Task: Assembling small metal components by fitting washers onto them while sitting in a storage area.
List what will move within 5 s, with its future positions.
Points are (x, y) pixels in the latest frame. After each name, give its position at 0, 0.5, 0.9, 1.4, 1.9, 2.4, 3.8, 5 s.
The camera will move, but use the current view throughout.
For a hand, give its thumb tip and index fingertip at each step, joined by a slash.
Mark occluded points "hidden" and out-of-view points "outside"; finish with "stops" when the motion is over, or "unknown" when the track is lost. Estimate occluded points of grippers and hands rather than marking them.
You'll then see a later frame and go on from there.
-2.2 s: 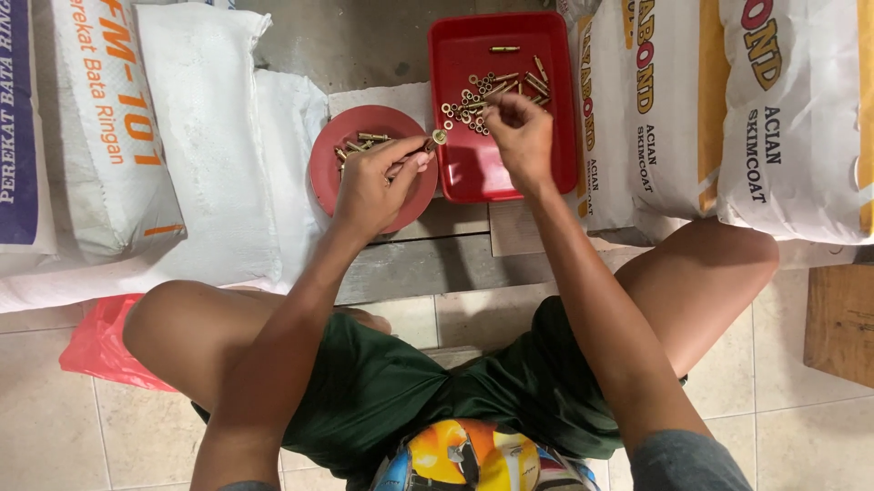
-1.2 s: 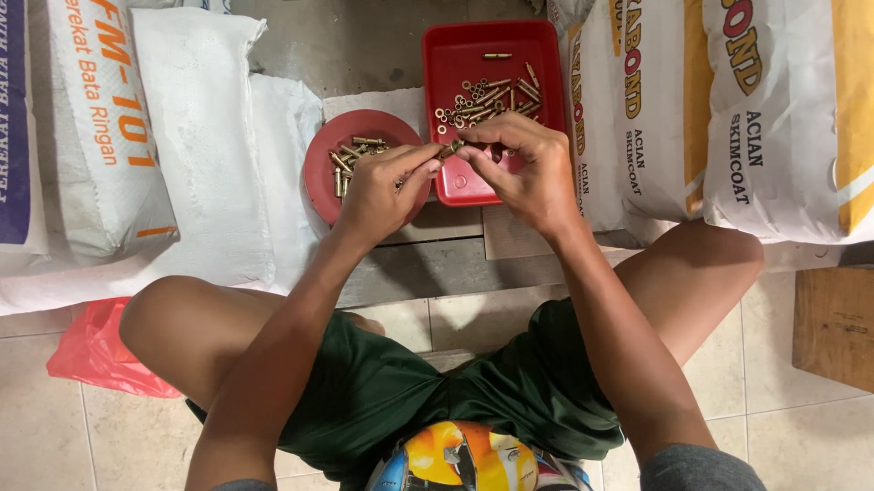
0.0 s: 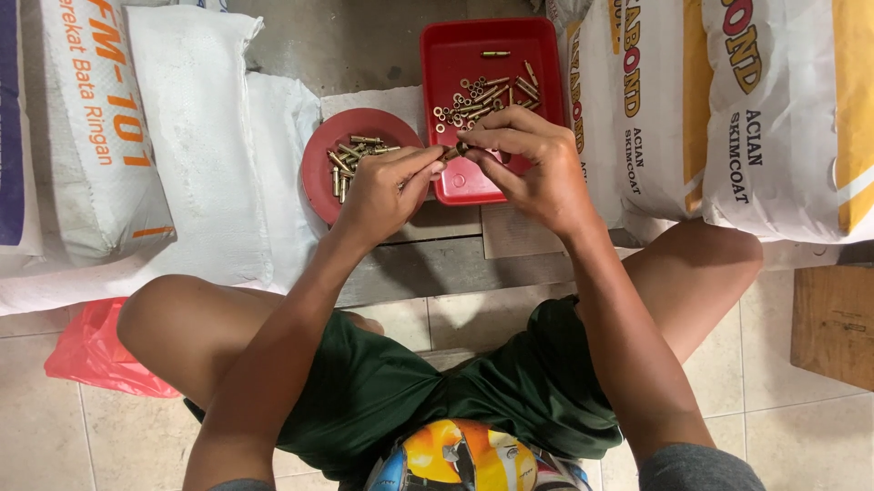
left hand: (434, 168)/(451, 152) (431, 165)/(448, 148) (437, 169)/(451, 152) (433, 169)/(448, 153) (437, 171)/(456, 155) (436, 171)/(453, 155) (433, 155)/(441, 137) (427, 151)/(436, 135)
right hand: (464, 149)/(461, 142) (469, 146)/(461, 143) (467, 148)/(470, 142) (476, 147)/(475, 133) (471, 153)/(474, 148) (476, 151)/(478, 140) (466, 140)/(471, 168) (465, 154)/(460, 136)

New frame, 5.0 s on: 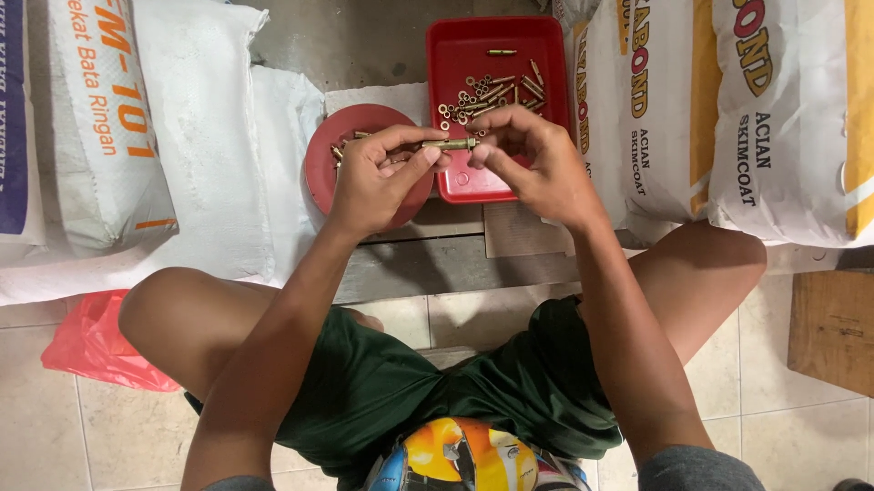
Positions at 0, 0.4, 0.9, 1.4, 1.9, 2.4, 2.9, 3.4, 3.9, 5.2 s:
brass anchor bolt with washer: (449, 145) (448, 152) (454, 145) (455, 156) (451, 155) (451, 158) (445, 153) (442, 163) (413, 162) hidden
small brass nut: (475, 143) (478, 147) (481, 152) (476, 152) (470, 152) (469, 158) (462, 153) (444, 156) (428, 160) hidden
left hand: (435, 149)/(443, 132) (438, 155)/(446, 138) (435, 146)/(452, 154) (442, 155)/(450, 157) (438, 156)/(449, 157) (442, 156)/(447, 157) (431, 153)/(435, 159) (428, 161)/(428, 162) (396, 165)/(411, 162) (487, 174)/(490, 155)
right hand: (473, 152)/(468, 134) (468, 157)/(462, 168) (468, 160)/(474, 138) (466, 155)/(471, 166) (467, 155)/(465, 152) (465, 163)/(462, 147) (454, 166)/(454, 140) (451, 155)/(455, 178) (427, 169)/(422, 149) (495, 149)/(500, 129)

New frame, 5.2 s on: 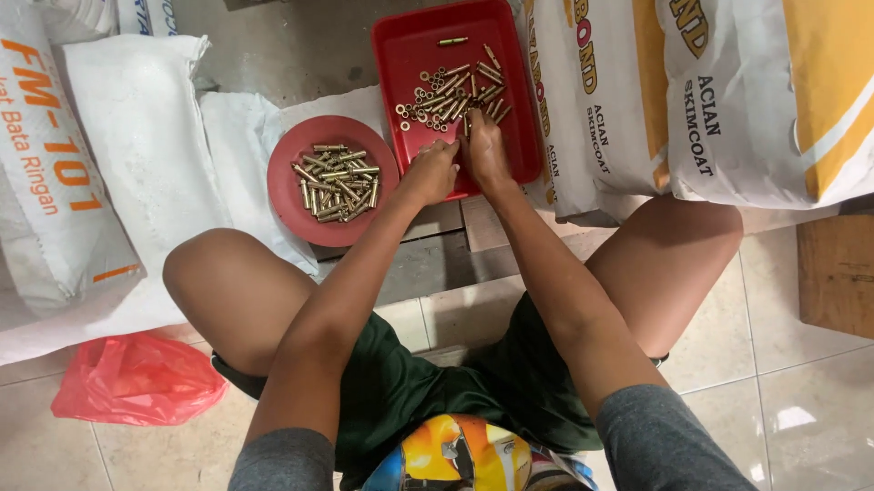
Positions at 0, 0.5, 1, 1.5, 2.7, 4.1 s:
brass anchor bolt: hidden hidden (408, 102) (363, 136) (354, 129) (381, 146)
left hand: (456, 167)/(457, 147) (444, 159)/(450, 145) (401, 103)/(409, 90) (361, 134)/(357, 101) (355, 149)/(354, 138) (375, 159)/(376, 151)
right hand: (464, 139)/(466, 119) (475, 144)/(474, 138) (417, 125)/(419, 110) (380, 163)/(372, 136) (428, 114)/(425, 88) (401, 114)/(401, 104)

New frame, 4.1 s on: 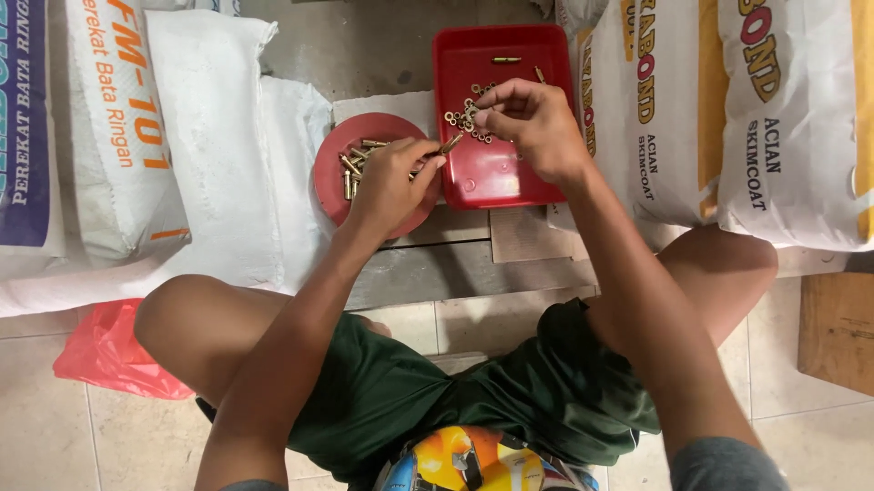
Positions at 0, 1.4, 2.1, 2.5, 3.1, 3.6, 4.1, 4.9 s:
brass anchor bolt: (448, 146) (450, 141) (449, 153) (454, 149) (455, 149) (465, 151) (461, 163) (465, 170)
brass washer: (478, 116) (460, 132) (459, 146) (464, 141) (465, 140) (475, 144) (473, 158) (474, 162)
small brass nut: hidden hidden hidden (494, 103) (479, 138) (485, 139) (480, 155) (480, 158)
left hand: (441, 157)/(441, 150) (449, 151)/(451, 135) (449, 164)/(447, 150) (449, 162)/(450, 149) (450, 161)/(455, 148) (454, 164)/(461, 151) (448, 173)/(456, 163) (449, 181)/(462, 172)
right hand: (475, 118)/(477, 109) (480, 107)/(471, 111) (490, 142)/(495, 133) (488, 109)/(491, 101) (483, 146)/(481, 131) (488, 141)/(487, 132) (487, 159)/(481, 153) (482, 159)/(483, 157)

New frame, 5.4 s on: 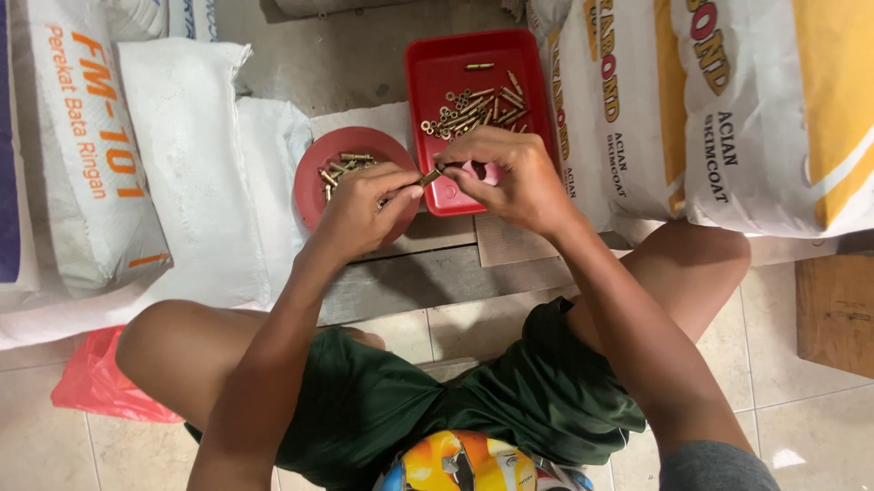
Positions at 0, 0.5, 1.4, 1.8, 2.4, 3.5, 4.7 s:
left hand: (418, 189)/(428, 179) (418, 189)/(428, 179) (416, 188)/(427, 179) (415, 188)/(428, 178) (415, 187)/(426, 177) (418, 187)/(425, 176) (401, 160)/(419, 189)
right hand: (444, 170)/(436, 165) (447, 167)/(438, 145) (453, 173)/(447, 146) (453, 176)/(444, 158) (454, 173)/(447, 166) (442, 181)/(435, 169) (439, 177)/(441, 166)

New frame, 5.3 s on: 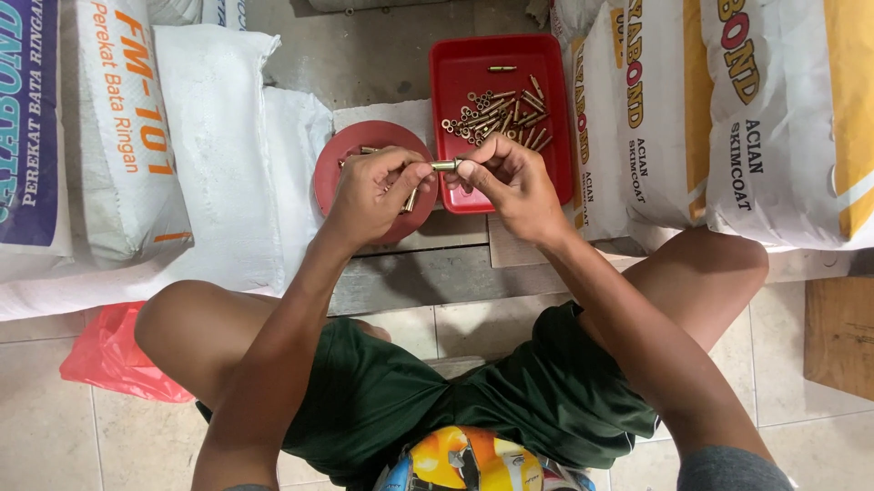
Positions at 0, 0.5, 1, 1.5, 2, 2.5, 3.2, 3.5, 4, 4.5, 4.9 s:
brass anchor bolt: (444, 165) (405, 165) hidden hidden hidden hidden hidden hidden hidden hidden hidden
brass washer: (456, 165) (417, 166) hidden hidden hidden hidden hidden hidden hidden hidden hidden
brass anchor bolt: hidden hidden hidden hidden (503, 155) (460, 119) (441, 131) (425, 131) (444, 139) (452, 127) (448, 148)
left hand: (431, 162)/(433, 178) (391, 163)/(400, 156) (449, 179)/(445, 165) (503, 177)/(508, 166) (507, 164)/(508, 148) (446, 122)/(443, 99) (425, 130)/(437, 116) (402, 124)/(421, 119) (425, 145)/(438, 130) (391, 122)/(410, 109) (450, 149)/(454, 144)
right hand: (460, 167)/(462, 167) (419, 168)/(416, 151) (529, 130)/(528, 119) (533, 165)/(531, 161) (504, 163)/(499, 155) (475, 126)/(475, 110) (478, 129)/(477, 127) (503, 124)/(496, 143) (449, 148)/(444, 145) (473, 120)/(461, 131) (454, 127)/(444, 131)

